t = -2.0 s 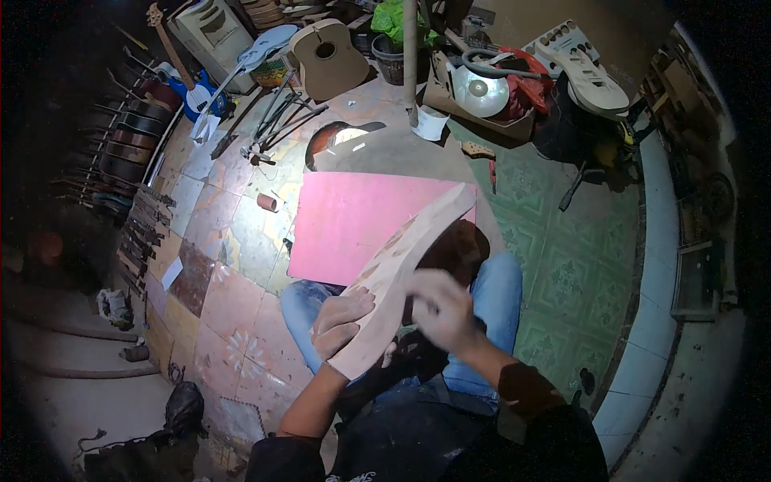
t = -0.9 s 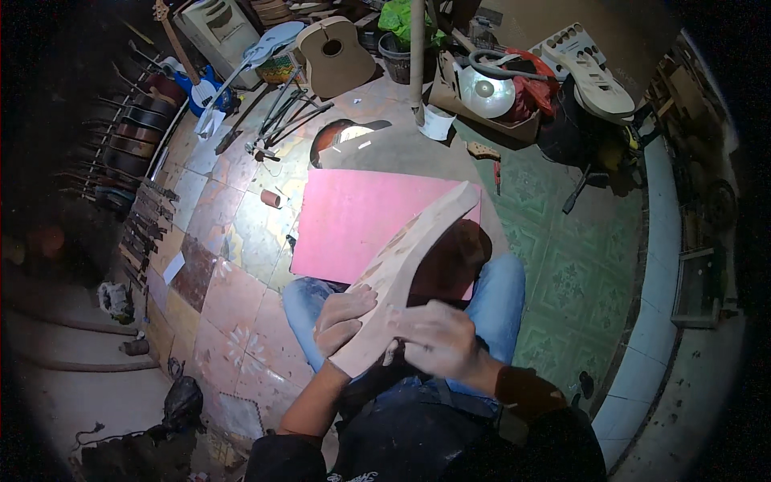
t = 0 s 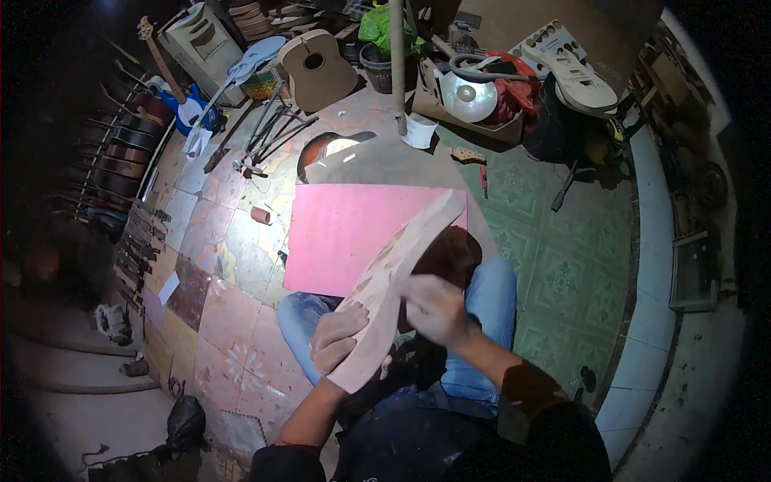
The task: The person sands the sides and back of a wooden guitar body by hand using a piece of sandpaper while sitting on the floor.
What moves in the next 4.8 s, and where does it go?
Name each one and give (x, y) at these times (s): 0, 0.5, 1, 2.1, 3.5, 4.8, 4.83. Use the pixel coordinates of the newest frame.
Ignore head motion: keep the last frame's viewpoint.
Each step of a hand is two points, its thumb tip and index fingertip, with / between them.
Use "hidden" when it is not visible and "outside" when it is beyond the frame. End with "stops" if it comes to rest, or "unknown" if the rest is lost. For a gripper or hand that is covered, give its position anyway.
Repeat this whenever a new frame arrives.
unfinished wooden electric guitar body: (388, 280) (373, 272) (334, 245) (327, 241) (305, 260) (333, 245) (334, 244)
piece of reddish-brown sandpaper: (399, 284) (478, 210) (417, 223) (391, 230) (390, 249) (417, 236) (416, 235)
left hand: (395, 359)/(341, 334) (337, 338)/(284, 310) (251, 227)/(220, 220) (347, 250)/(328, 218) (211, 248)/(203, 247) (312, 236)/(240, 234) (311, 237)/(240, 233)
right hand: (416, 292)/(406, 281) (477, 221)/(473, 204) (417, 236)/(414, 212) (393, 242)/(396, 220) (392, 261)/(392, 242) (415, 245)/(418, 224) (415, 244)/(418, 223)

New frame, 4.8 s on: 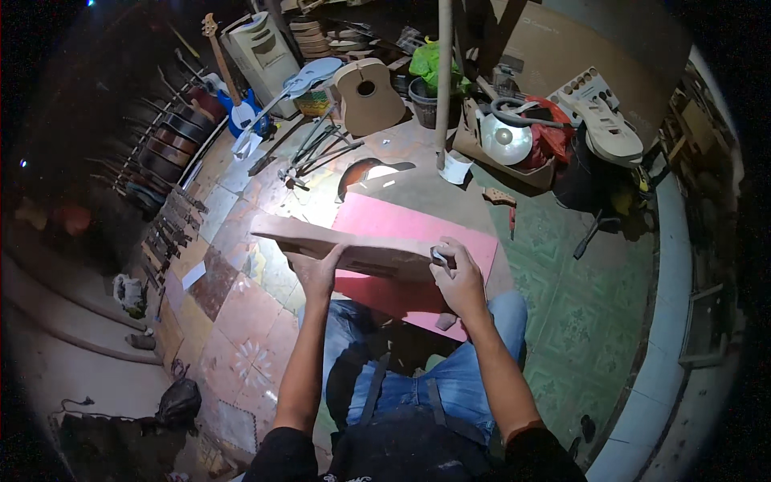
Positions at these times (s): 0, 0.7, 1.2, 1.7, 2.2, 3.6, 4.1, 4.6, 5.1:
unfinished wooden electric guitar body: (366, 254) (367, 256) (387, 265) (385, 258) (421, 234) (414, 235) (420, 225) (415, 227) (412, 219)
piece of reddish-brown sandpaper: (440, 257) (464, 260) (474, 214) (487, 273) (507, 201) (437, 224) (416, 195) (403, 198) (427, 130)
small white sanding block: (476, 288) (476, 288) (476, 288) (476, 288) (476, 288) (476, 288) (485, 281) (530, 222) (462, 153)
left hand: (346, 245)/(283, 230) (318, 243)/(279, 237) (326, 241)/(309, 236) (317, 239)/(306, 239) (335, 252)/(352, 249) (413, 244)/(419, 209) (383, 190)/(385, 187) (371, 196)/(372, 193) (388, 129)/(392, 124)
right hand: (438, 265)/(443, 246) (452, 270)/(459, 250) (458, 229)/(460, 206) (465, 287)/(475, 257) (493, 223)/(494, 189) (427, 248)/(435, 182) (475, 279)/(483, 271) (519, 216)/(527, 210) (451, 154)/(457, 134)

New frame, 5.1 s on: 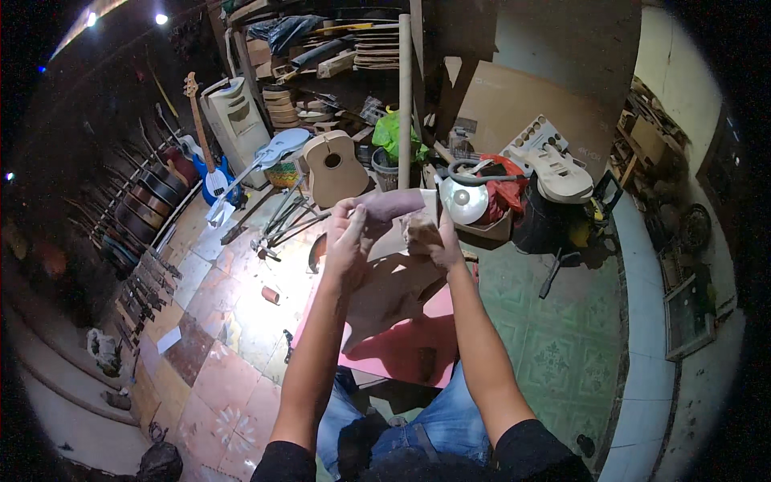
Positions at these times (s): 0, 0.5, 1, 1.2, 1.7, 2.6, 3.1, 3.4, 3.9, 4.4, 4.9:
unfinished wooden electric guitar body: (385, 283) (393, 282) (389, 282) (387, 282) (387, 283) (415, 276) (408, 292) (410, 301) (416, 309) (424, 300) (412, 303)
piece of reddish-brown sandpaper: (393, 205) (417, 202) (414, 207) (411, 207) (409, 216) (451, 243) (422, 290) (421, 296) (432, 293) (461, 264) (417, 317)
small white sanding block: (424, 223) (425, 226) (416, 222) (413, 221) (409, 213) (459, 243) (423, 283) (423, 289) (436, 289) (470, 263) (423, 310)
left hand: (361, 208)/(364, 202) (387, 203)/(385, 203) (394, 203)/(390, 204) (390, 202)/(386, 203) (390, 204)/(393, 201) (408, 300)/(389, 282) (412, 313)/(395, 289) (416, 320)/(402, 292) (426, 331)/(412, 300) (426, 330)/(412, 298) (419, 333)/(406, 303)
right hand: (414, 224)/(419, 206) (431, 211)/(422, 213) (436, 207)/(422, 203) (431, 204)/(414, 202) (423, 207)/(410, 199) (439, 270)/(444, 251) (432, 294)/(431, 274) (432, 304)/(431, 278) (444, 313)/(445, 287) (459, 289)/(467, 262) (437, 319)/(436, 293)

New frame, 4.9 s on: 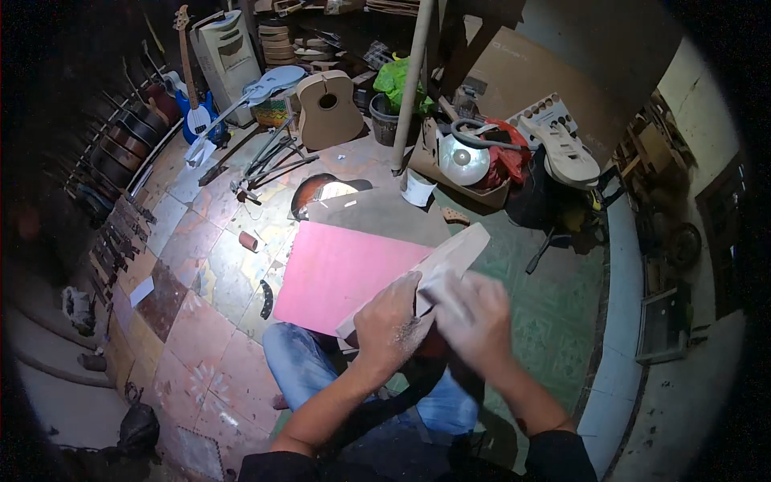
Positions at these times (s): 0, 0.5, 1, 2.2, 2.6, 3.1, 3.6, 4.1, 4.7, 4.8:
unfinished wooden electric guitar body: (424, 275) (435, 278) (426, 267) (400, 259) (425, 255) (409, 256) (415, 253) (431, 248) (422, 246) (420, 244)
piece of reddish-brown sandpaper: (430, 293) (470, 255) (456, 246) (428, 236) (486, 214) (451, 223) (453, 224) (475, 213) (457, 222) (458, 221)
small white sanding block: (436, 284) (478, 254) (466, 240) (429, 227) (493, 218) (458, 219) (461, 221) (487, 215) (464, 215) (465, 214)
left hand: (428, 310)/(419, 275) (431, 308)/(422, 272) (422, 293)/(410, 260) (386, 275)/(374, 242) (396, 272)/(385, 238) (392, 272)/(380, 239) (399, 279)/(386, 246) (412, 277)/(397, 247) (406, 275)/(390, 241) (402, 274)/(386, 240)
right hand: (451, 297)/(455, 268) (467, 280)/(475, 254) (457, 267)/(465, 241) (442, 240)/(452, 226) (474, 223)/(483, 207) (461, 233)/(465, 216) (456, 243)/(467, 218) (465, 235)/(472, 218) (448, 242)/(467, 224) (439, 241)/(460, 222)

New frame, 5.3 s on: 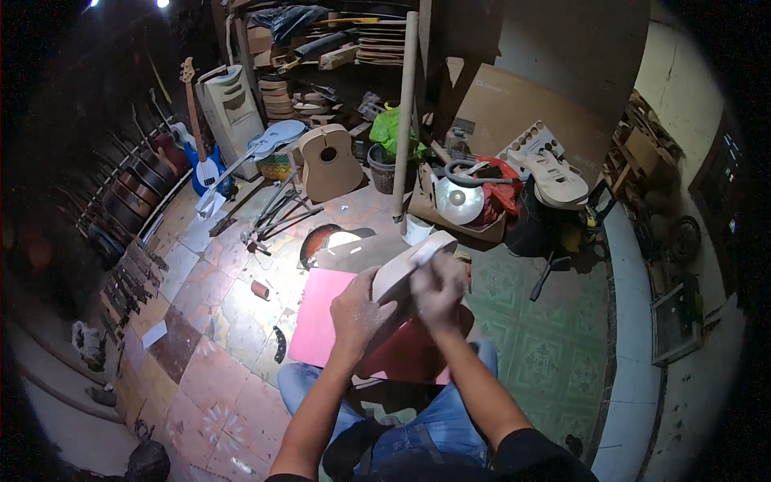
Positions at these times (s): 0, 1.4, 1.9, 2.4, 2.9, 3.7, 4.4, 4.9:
unfinished wooden electric guitar body: (400, 280) (422, 292) (414, 294) (401, 292) (404, 287) (392, 285) (384, 289) (395, 282)
piece of reddish-brown sandpaper: (418, 261) (450, 264) (430, 281) (422, 271) (435, 308) (418, 337) (431, 347) (437, 288)
small white sanding block: (424, 254) (458, 260) (434, 274) (425, 262) (441, 312) (423, 340) (433, 345) (438, 281)
left hand: (390, 301)/(374, 270) (414, 323)/(400, 292) (407, 320)/(394, 288) (392, 314)/(375, 284) (375, 283)/(363, 264) (383, 254)/(365, 245) (336, 308)/(325, 283) (387, 310)/(366, 265)
right hand: (418, 273)/(434, 257) (447, 287)/(452, 265) (433, 291)/(448, 272) (417, 284)/(435, 270) (436, 313)/(442, 306) (419, 345)/(426, 335) (424, 346)/(430, 338) (428, 299)/(446, 280)

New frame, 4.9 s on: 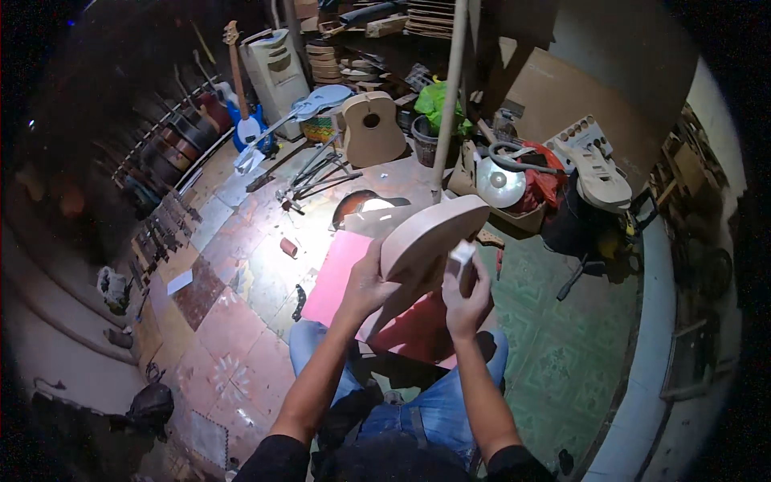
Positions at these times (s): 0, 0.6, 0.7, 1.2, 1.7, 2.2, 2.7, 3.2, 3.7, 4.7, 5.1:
unfinished wooden electric guitar body: (417, 253) (434, 245) (436, 248) (446, 249) (440, 259) (435, 271) (418, 281) (436, 294) (445, 299) (442, 289) (432, 276)
piece of reddish-brown sandpaper: (460, 266) (446, 224) (476, 201) (476, 219) (456, 243) (493, 232) (430, 270) (475, 266) (489, 266) (503, 255) (457, 257)
small white sanding block: (463, 259) (444, 217) (481, 194) (480, 211) (462, 235) (504, 234) (436, 263) (483, 262) (499, 266) (514, 259) (464, 249)
left hand: (404, 280)/(388, 231) (427, 262)/(422, 216) (428, 264)/(422, 221) (445, 273)/(440, 223) (431, 294)/(423, 246) (403, 313)/(396, 275) (397, 317)/(390, 281) (407, 332)/(407, 296) (406, 339)/(408, 302) (405, 325)/(396, 291) (404, 309)/(403, 267)
right hand: (448, 276)/(471, 259) (456, 227)/(472, 211) (459, 222)/(475, 203) (477, 236)/(485, 215) (473, 253)/(484, 228) (484, 256)/(491, 238) (450, 285)/(453, 260) (478, 292)/(478, 264) (487, 287)/(490, 262) (483, 285)/(491, 265) (461, 276)/(472, 255)

